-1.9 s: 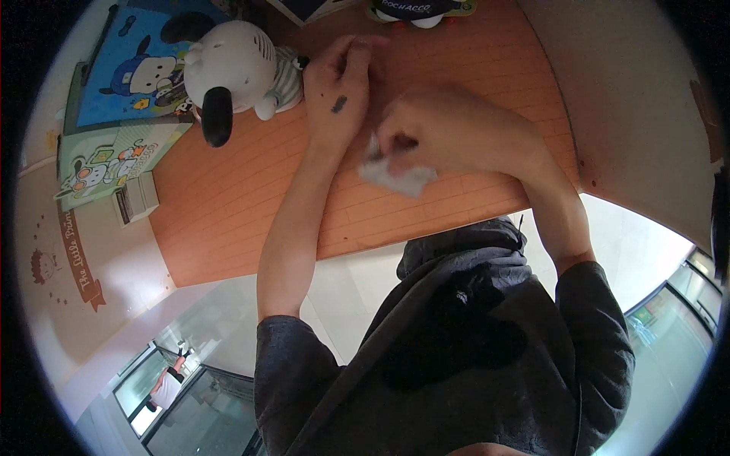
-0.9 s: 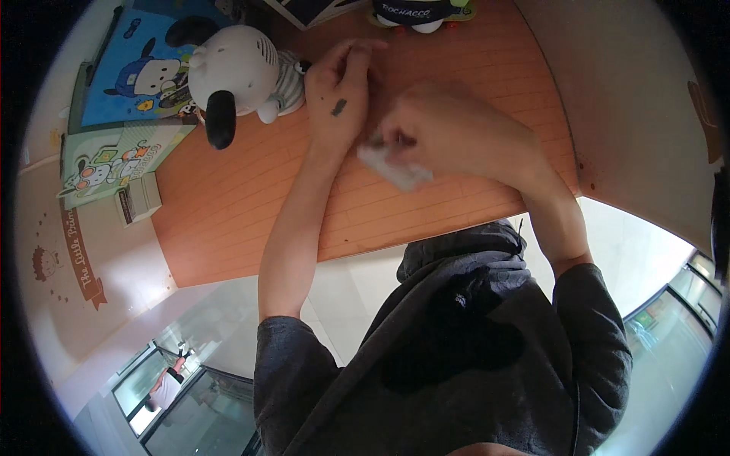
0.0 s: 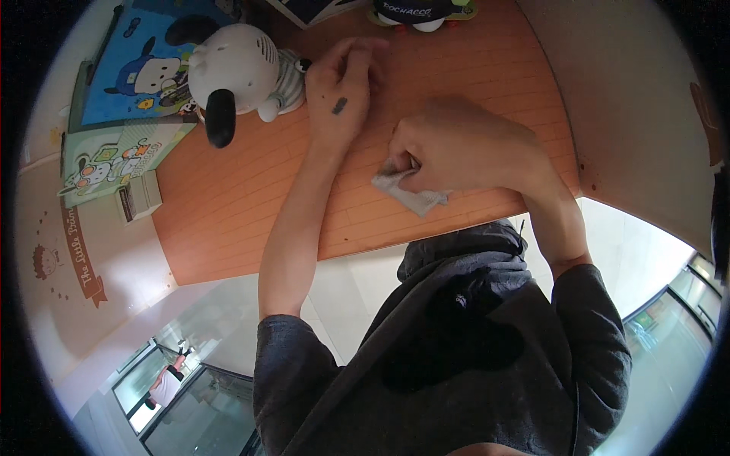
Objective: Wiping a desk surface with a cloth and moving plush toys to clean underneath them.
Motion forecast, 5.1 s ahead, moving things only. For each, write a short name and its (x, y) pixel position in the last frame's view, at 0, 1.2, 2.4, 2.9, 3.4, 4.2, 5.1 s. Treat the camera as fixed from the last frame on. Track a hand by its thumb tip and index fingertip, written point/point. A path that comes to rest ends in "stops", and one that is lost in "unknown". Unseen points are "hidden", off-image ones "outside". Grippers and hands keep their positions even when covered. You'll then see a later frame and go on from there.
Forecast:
small white wiping cloth: (408, 193) (432, 172) (402, 159) (433, 167) (402, 135) (405, 169) (411, 149)
right hand: (428, 172)/(427, 170) (446, 149)/(453, 147) (413, 141)/(426, 136) (442, 151)/(453, 147) (411, 125)/(424, 123) (419, 135)/(435, 136) (428, 139)/(441, 139)

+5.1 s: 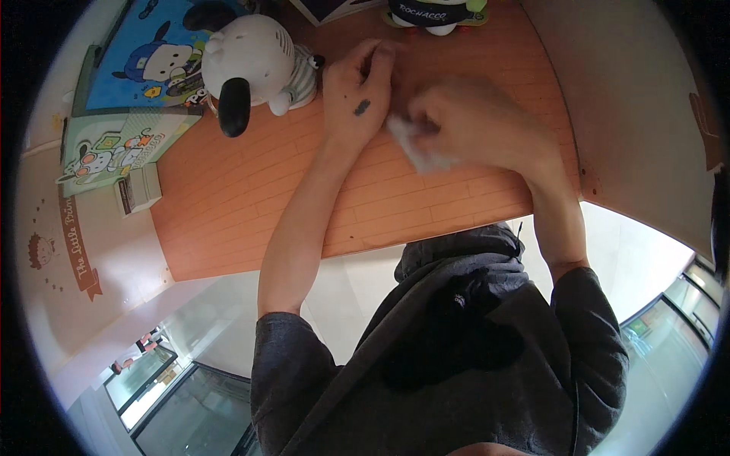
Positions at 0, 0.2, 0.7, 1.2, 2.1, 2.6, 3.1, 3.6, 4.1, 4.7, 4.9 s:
small white wiping cloth: (419, 150) (436, 156) (420, 131) (431, 148) (428, 151) (421, 160) (419, 156) (428, 160) (434, 147) (427, 155) (433, 151)
right hand: (435, 141)/(448, 141) (447, 134)/(460, 135) (435, 117)/(454, 119) (444, 133)/(462, 130) (440, 136)/(460, 133) (436, 138)/(456, 133) (435, 137)/(452, 131) (440, 141)/(458, 137) (442, 131)/(463, 128) (440, 139)/(458, 135) (440, 138)/(459, 131)

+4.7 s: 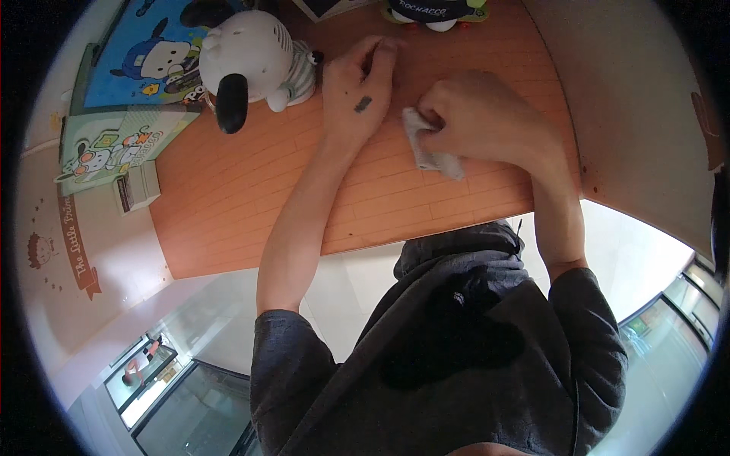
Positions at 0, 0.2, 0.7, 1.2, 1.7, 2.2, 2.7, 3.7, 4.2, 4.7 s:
small white wiping cloth: (427, 152) (433, 147) (440, 146) (443, 124) (443, 130) (439, 152) (436, 159) (431, 167) (427, 151) (417, 159)
right hand: (440, 136)/(458, 131) (440, 134)/(459, 128) (445, 136)/(469, 133) (449, 115)/(470, 115) (447, 123)/(467, 120) (448, 138)/(468, 130) (443, 139)/(464, 134) (440, 159)/(457, 150) (434, 142)/(449, 134) (425, 150)/(440, 144)

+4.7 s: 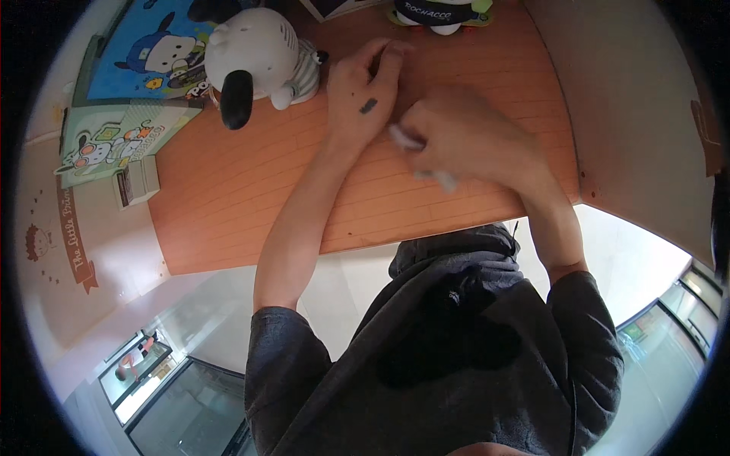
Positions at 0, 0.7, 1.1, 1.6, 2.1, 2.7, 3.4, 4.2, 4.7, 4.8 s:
small white wiping cloth: (419, 160) (401, 111) (343, 139) (277, 177) (223, 180) (238, 178) (260, 148) (218, 174) (251, 178) (304, 164)
left hand: (396, 53)/(405, 53) (388, 47)/(396, 46) (429, 118)/(432, 93) (314, 202)/(289, 179) (247, 209)/(225, 182) (256, 217)/(234, 181) (267, 196)/(247, 154) (241, 214)/(218, 174) (270, 217)/(247, 179) (313, 215)/(296, 166)
right hand: (427, 151)/(441, 146) (402, 93)/(413, 89) (403, 48)/(409, 43) (361, 238)/(350, 232) (338, 282)/(342, 277) (345, 267)/(349, 265) (343, 267)/(344, 268) (349, 270)/(350, 269) stops

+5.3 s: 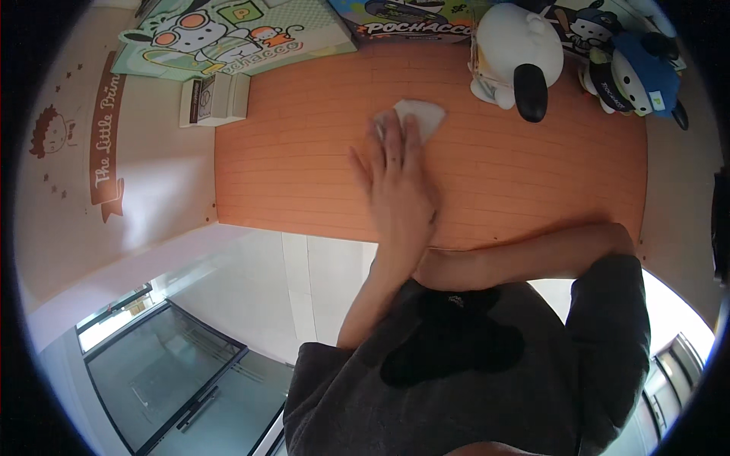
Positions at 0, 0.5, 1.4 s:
small white wiping cloth: (414, 121) (453, 156) (373, 157)
left hand: (417, 178)/(411, 119) (444, 208)/(449, 155) (385, 209)/(374, 158)

